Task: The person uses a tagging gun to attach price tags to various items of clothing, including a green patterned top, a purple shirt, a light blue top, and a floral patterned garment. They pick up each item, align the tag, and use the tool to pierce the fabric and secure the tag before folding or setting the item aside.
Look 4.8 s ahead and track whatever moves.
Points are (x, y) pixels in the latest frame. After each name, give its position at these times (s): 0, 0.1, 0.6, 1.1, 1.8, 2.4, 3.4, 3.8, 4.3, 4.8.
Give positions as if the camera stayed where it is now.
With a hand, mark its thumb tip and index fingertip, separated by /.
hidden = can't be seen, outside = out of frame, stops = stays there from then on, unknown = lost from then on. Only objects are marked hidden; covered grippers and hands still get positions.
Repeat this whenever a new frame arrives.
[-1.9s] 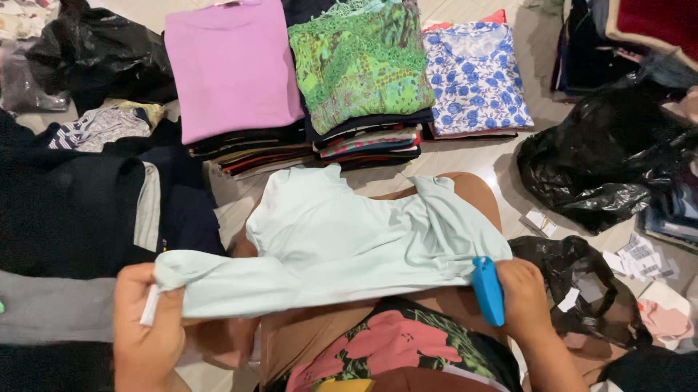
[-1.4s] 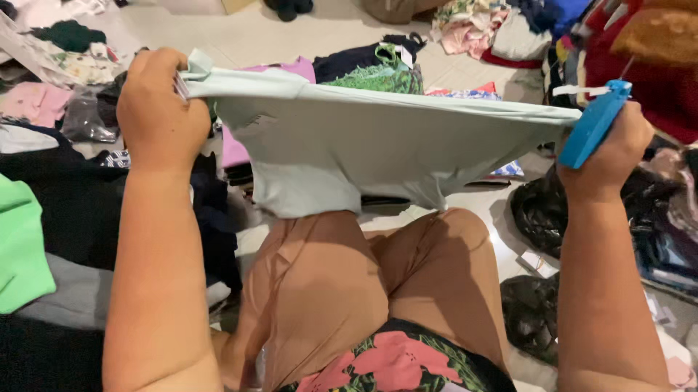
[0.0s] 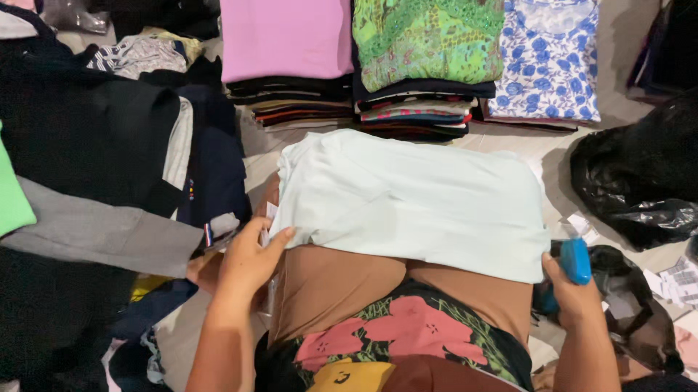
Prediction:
light blue top: (409, 205) (407, 206) (401, 226) (408, 222) (410, 219) (406, 200) (407, 233) (313, 217) (337, 224) (327, 214)
blue tagging gun: (575, 261) (568, 265) (598, 270) (600, 243) (460, 154) (564, 158) (602, 237) (396, 201) (435, 219) (409, 193)
bunch of white price tags: (265, 236) (261, 241) (232, 274) (256, 205) (321, 116) (272, 102) (268, 231) (215, 220) (274, 222) (299, 246)
left hand: (289, 236)/(274, 238) (282, 241)/(275, 245) (251, 283)/(243, 283) (278, 206)/(273, 194) (346, 126)/(336, 119) (309, 123)/(287, 93) (295, 238)/(284, 216) (242, 213)/(240, 205) (293, 222)/(286, 213) (313, 233)/(322, 228)
right hand: (548, 261)/(552, 266) (544, 265)/(548, 261) (567, 279)/(579, 281) (562, 243)/(574, 240) (462, 180)/(461, 164) (554, 183)/(564, 158) (563, 242)/(571, 244) (373, 230)/(368, 193) (406, 232)/(416, 230) (364, 237)/(368, 213)

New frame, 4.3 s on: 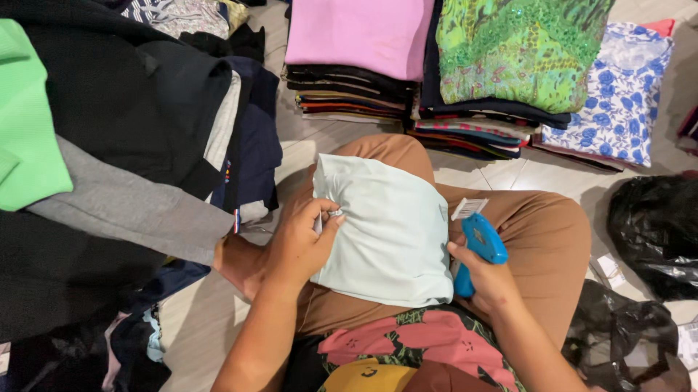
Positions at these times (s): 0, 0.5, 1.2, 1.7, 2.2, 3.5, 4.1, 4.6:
light blue top: (382, 231) (382, 224) (374, 223) (381, 240) outside outside stops
blue tagging gun: (482, 242) (488, 221) (452, 236) (500, 218) outside (495, 210) (481, 238) (450, 234)
bunch of white price tags: (321, 221) (341, 250) (300, 243) (291, 223) outside (406, 200) (421, 197) (412, 197)
left hand: (341, 224)/(335, 214) (361, 239)/(367, 234) (320, 242)/(317, 244) (331, 225)/(328, 196) outside (421, 197)/(423, 188) (438, 205)/(429, 200) (424, 201)/(424, 198)
right hand: (448, 250)/(458, 249) (428, 258)/(435, 233) (416, 261)/(437, 249) (445, 242)/(454, 217) outside (460, 216)/(461, 210) (455, 242)/(454, 225) (443, 259)/(458, 221)

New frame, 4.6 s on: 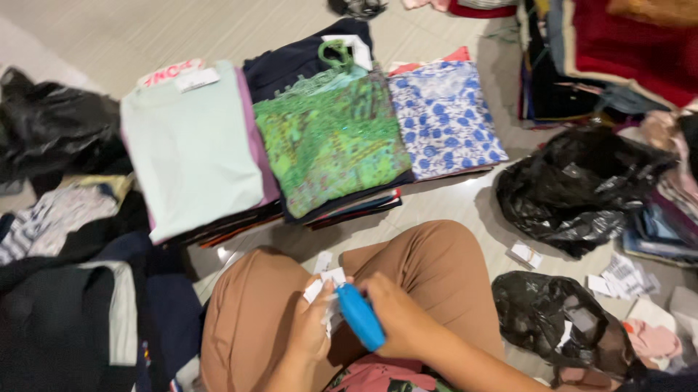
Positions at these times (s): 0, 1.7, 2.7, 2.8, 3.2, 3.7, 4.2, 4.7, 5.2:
blue tagging gun: (359, 316) hidden (267, 300) (277, 307) (325, 315) (370, 303) (438, 313) (461, 306) (530, 315)
bunch of white price tags: (323, 289) hidden hidden hidden (298, 275) (331, 275) (367, 308) (404, 319) (420, 229)
white top with blue roses: (445, 120) (529, 122) (489, 311) (484, 310) (459, 313) (459, 313) (459, 313) (459, 313) (461, 286)
stack of folded clothes with coral top: (453, 175) (472, 170) (390, 271) (388, 274) (389, 253) stops
right hand: (363, 342)/(360, 301) (549, 137)/(547, 133) (552, 361)/(528, 352) (546, 361)/(525, 355) (476, 345)/(488, 306) (360, 342)/(357, 317) (421, 341)/(405, 316) (455, 322)/(429, 312) (528, 334)/(499, 323)

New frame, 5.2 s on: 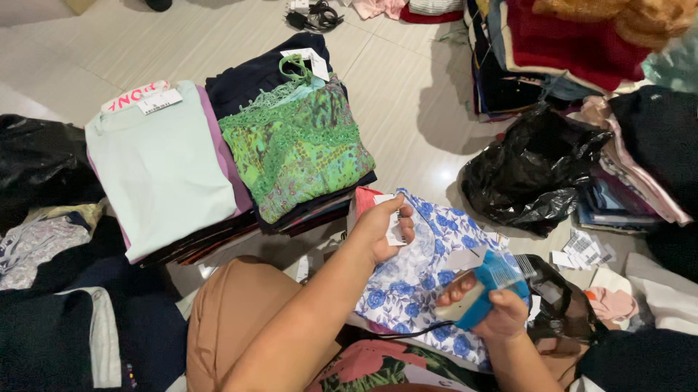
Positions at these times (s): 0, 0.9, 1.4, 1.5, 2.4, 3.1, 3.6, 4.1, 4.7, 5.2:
blue tagging gun: (493, 285) (477, 285) (481, 289) (479, 290) (471, 292) (460, 278) (577, 312) (586, 336) (554, 303) (557, 218)
bunch of white price tags: (392, 221) (400, 254) (398, 254) (399, 255) (396, 257) (386, 242) (359, 197) (518, 354) (436, 271) (429, 251)
white top with blue roses: (431, 267) (448, 263) (442, 265) (442, 264) (444, 260) (445, 265) (453, 275) (466, 278) (463, 260) (441, 253)
left hand: (406, 199)/(408, 212) (428, 256)/(422, 248) (427, 259)/(421, 246) (428, 259)/(421, 246) (431, 267)/(426, 267) (411, 243)/(406, 251) (384, 193)/(380, 196) (537, 381)/(529, 343) (466, 289)/(459, 277) (442, 268)/(442, 266)
right hand: (493, 302)/(468, 296) (464, 296)/(449, 281) (467, 298)/(445, 289) (465, 300)/(442, 293) (461, 304)/(442, 293) (449, 282)/(432, 291) (528, 316)/(539, 308) (527, 332)/(543, 329) (547, 315)/(528, 301) (519, 243)/(527, 206)

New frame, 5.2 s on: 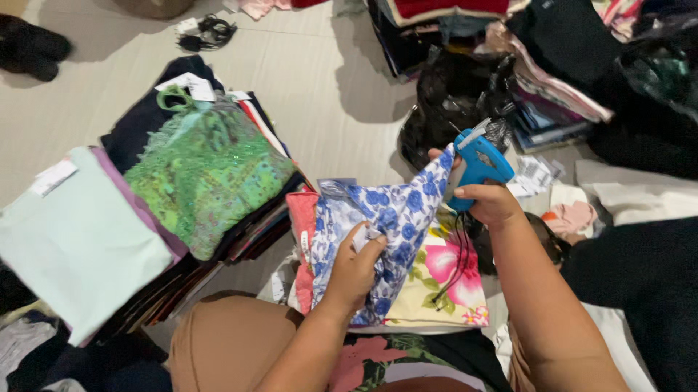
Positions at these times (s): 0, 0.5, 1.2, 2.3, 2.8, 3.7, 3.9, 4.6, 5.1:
blue tagging gun: (478, 166) (343, 27) (277, 141) (319, 303) (311, 303) (428, 250) (430, 244) (429, 254) (413, 257)
bunch of white price tags: (362, 236) (140, 177) (174, 265) (262, 296) (267, 302) (323, 211) (328, 200) (329, 251) (323, 262)
white top with blue roses: (376, 234) (270, 165) (189, 161) (194, 166) stops
yellow floral polo shirt: (436, 278) (436, 278) (436, 278) (436, 278) (436, 278) (358, 269) (357, 266) (366, 251) (352, 255)
left hand: (379, 249)/(378, 247) (178, 185)/(176, 177) (182, 268)/(188, 251) (282, 293)/(277, 288) (278, 301)/(278, 294) (338, 218)/(335, 224) (338, 211)/(335, 218) (363, 251)/(358, 237) (356, 260)/(357, 240)
right hand: (451, 200)/(450, 162) (315, 80)/(311, 33) (265, 171)/(259, 162) (303, 325)/(303, 308) (297, 322)/(294, 308) (431, 256)/(407, 246) (432, 257)/(408, 250) (422, 273)/(414, 260) (396, 274)/(401, 275)

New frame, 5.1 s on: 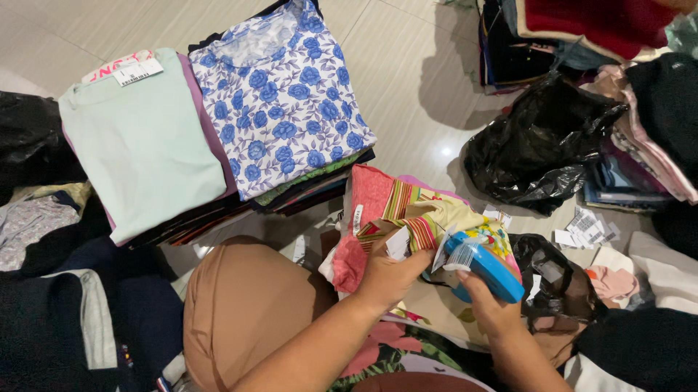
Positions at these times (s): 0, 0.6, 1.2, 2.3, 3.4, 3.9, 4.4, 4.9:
blue tagging gun: (484, 266) (484, 264) (487, 264) (475, 273) (458, 266) (459, 251) (590, 280) (554, 319)
bunch of white price tags: (397, 242) (397, 245) (398, 244) (390, 243) (386, 231) (380, 218) (364, 187) (504, 328)
yellow floral polo shirt: (442, 245) (442, 243) (444, 243) (444, 245) (432, 236) (444, 235) (476, 251) (472, 247)
left hand: (433, 250)/(441, 231) (432, 256)/(439, 238) (433, 259)/(438, 240) (414, 261)/(417, 255) (419, 246)/(409, 249) (409, 228)/(407, 229) (380, 188)/(379, 187) (506, 359)/(506, 314)
right hand: (461, 276)/(463, 279) (463, 275)/(465, 274) (466, 274)/(465, 270) (462, 289)/(459, 274) (447, 274)/(432, 276) (441, 262)/(429, 269) (541, 277)/(553, 267) (521, 326)/(532, 328)

